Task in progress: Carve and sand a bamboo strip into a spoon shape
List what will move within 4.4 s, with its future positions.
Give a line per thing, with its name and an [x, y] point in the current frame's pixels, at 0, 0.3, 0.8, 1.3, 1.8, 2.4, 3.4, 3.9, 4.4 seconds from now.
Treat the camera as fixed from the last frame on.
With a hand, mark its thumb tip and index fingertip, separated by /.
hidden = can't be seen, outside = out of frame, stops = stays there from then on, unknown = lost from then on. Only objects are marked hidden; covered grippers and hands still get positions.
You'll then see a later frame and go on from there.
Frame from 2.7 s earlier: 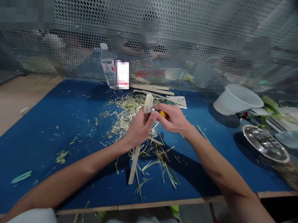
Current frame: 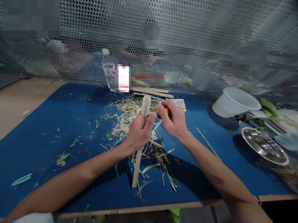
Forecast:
yellow utility knife: [167, 110] [163, 113] [166, 113] [164, 113] [160, 120] [159, 120] [160, 117] [159, 116] [160, 118]
left hand: [156, 116]/[151, 126] [156, 116]/[154, 123] [156, 117]/[152, 125] [156, 117]/[154, 122] [154, 117]/[149, 117] [156, 118]/[151, 117] [156, 114]/[149, 119] stops
right hand: [157, 108]/[160, 112] [155, 115]/[156, 116] [156, 113]/[159, 114] [155, 111]/[158, 113] [152, 120]/[153, 120] [151, 121]/[151, 119] [153, 117]/[152, 115] [153, 115]/[152, 113] [153, 119]/[152, 117]

